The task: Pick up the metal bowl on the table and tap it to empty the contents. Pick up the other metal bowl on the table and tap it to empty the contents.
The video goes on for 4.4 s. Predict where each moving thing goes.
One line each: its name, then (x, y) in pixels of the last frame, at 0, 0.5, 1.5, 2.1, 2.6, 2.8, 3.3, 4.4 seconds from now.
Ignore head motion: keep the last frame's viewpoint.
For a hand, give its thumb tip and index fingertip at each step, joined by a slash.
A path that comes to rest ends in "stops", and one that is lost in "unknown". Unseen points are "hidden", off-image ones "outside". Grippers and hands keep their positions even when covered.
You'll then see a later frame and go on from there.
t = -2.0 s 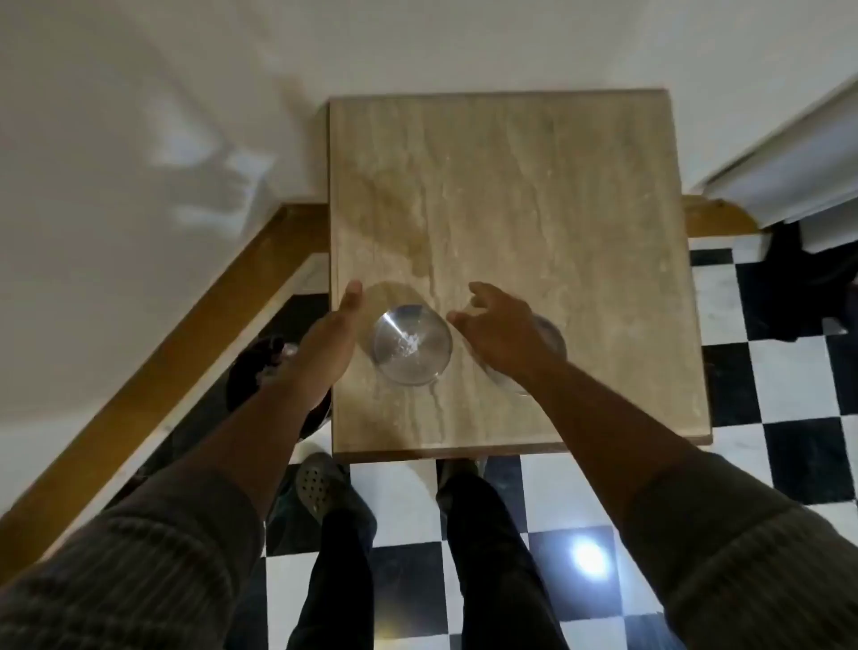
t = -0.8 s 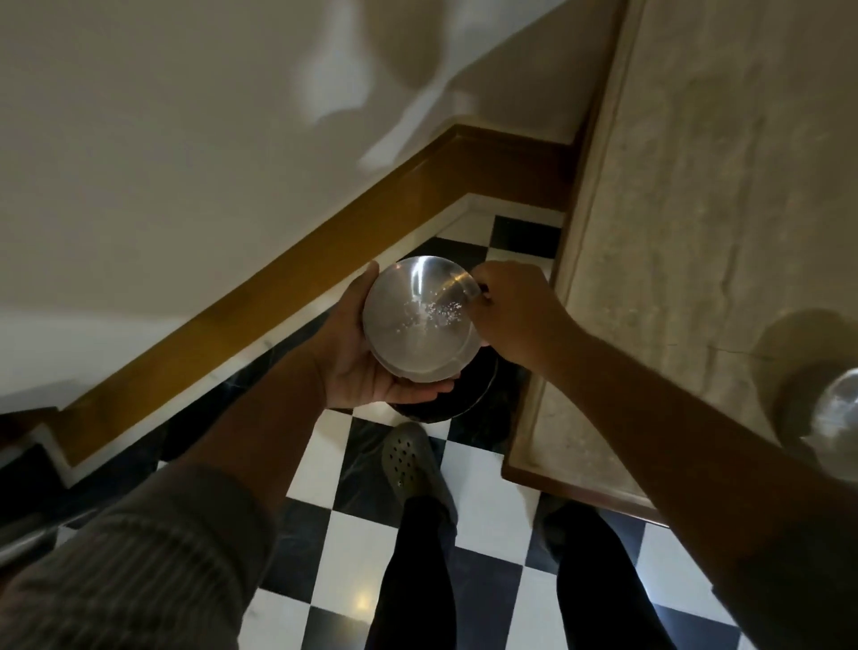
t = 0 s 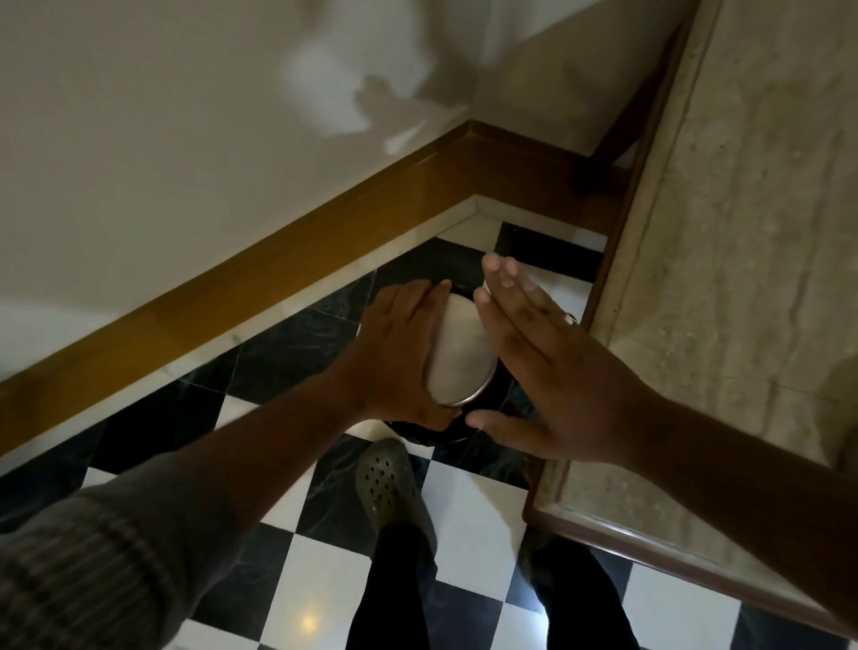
round steel bowl: (432, 346) (442, 339) (448, 340) (449, 343) (449, 351) (442, 318) (687, 391) (730, 396)
left hand: (464, 417)/(445, 296) (452, 400)/(445, 291) (468, 398)/(454, 287) (467, 404)/(442, 294) (465, 380)/(443, 282) (415, 247)/(411, 265) (635, 347)/(675, 361) outside
right hand: (467, 399)/(484, 283) (458, 474)/(472, 306) (461, 471)/(483, 313) (444, 478)/(456, 324) (483, 399)/(466, 343) (488, 343)/(486, 299) (767, 419)/(722, 416) outside

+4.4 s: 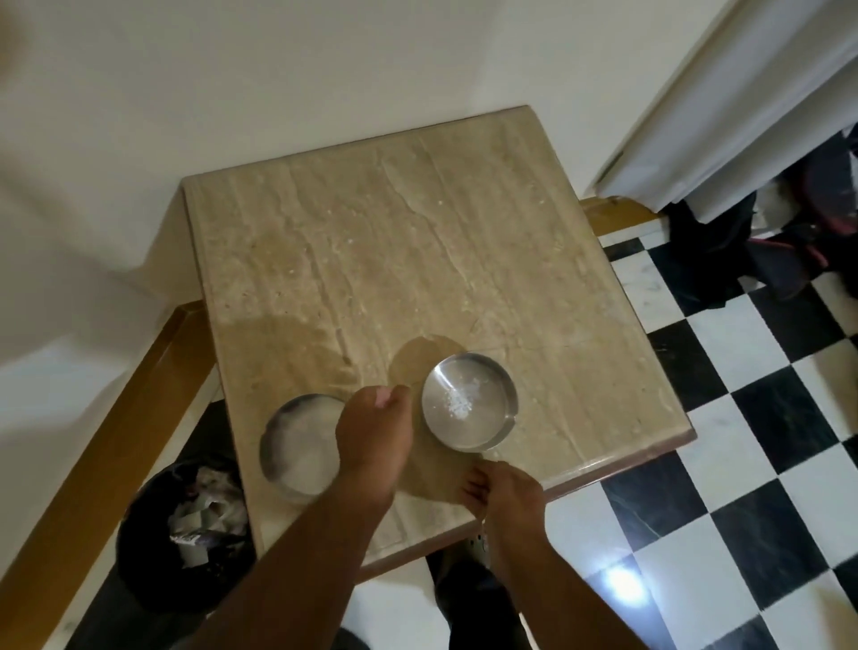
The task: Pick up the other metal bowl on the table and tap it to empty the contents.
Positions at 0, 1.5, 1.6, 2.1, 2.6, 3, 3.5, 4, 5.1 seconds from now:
round steel bowl: (469, 402) (61, 543) (66, 545) (139, 535) (165, 529) (160, 531) (158, 538) (171, 528) (254, 460)
left hand: (397, 391)/(407, 411) outside/(52, 527) outside/(39, 530) (131, 598)/(74, 494) (159, 587)/(110, 500) (165, 579)/(119, 501) (162, 592)/(113, 508) (177, 573)/(126, 496) (135, 492)/(149, 476)
right hand: (482, 474)/(469, 471) (62, 513)/(64, 526) (62, 525)/(58, 539) (89, 586)/(70, 519) outside/(35, 541) outside/(97, 548) outside/(114, 541) outside/(80, 514) (251, 415)/(249, 423)

